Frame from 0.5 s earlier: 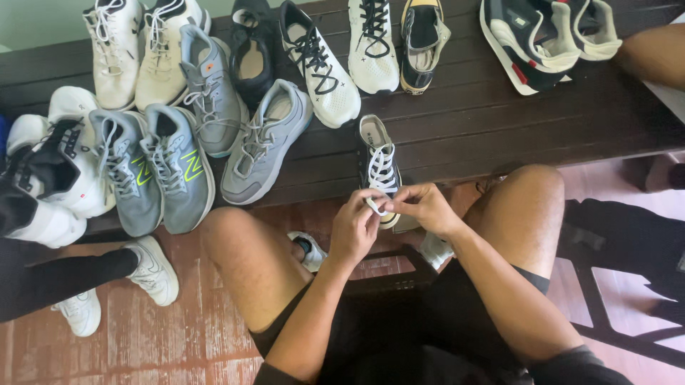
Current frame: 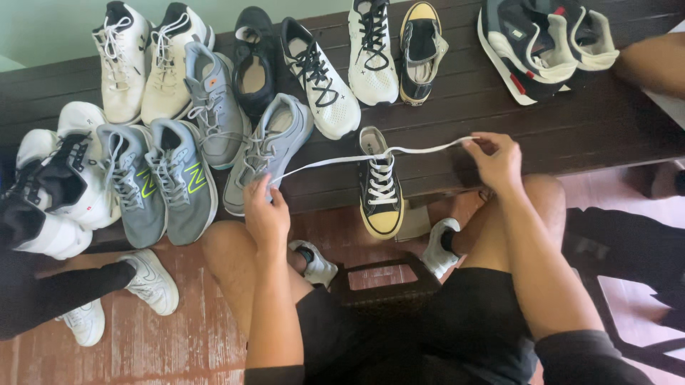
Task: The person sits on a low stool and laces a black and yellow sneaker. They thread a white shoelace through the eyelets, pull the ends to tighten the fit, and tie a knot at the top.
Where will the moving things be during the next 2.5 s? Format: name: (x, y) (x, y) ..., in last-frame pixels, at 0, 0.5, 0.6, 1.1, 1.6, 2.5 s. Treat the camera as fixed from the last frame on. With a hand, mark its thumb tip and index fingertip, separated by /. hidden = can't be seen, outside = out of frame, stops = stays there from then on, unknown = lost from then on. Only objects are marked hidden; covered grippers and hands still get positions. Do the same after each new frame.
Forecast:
white shoelace: (379, 160) (378, 166) (379, 165) (377, 167) (378, 162) (378, 178)
left hand: (271, 188)/(270, 177) (366, 167)/(362, 155) (368, 167)/(364, 162) (358, 163)/(358, 163) (355, 172)/(350, 174) (353, 189)/(352, 182)
right hand: (466, 144)/(474, 137) (395, 166)/(389, 145) (397, 162)/(392, 135) (390, 165)/(383, 145) (397, 172)/(397, 164) (400, 187)/(392, 184)

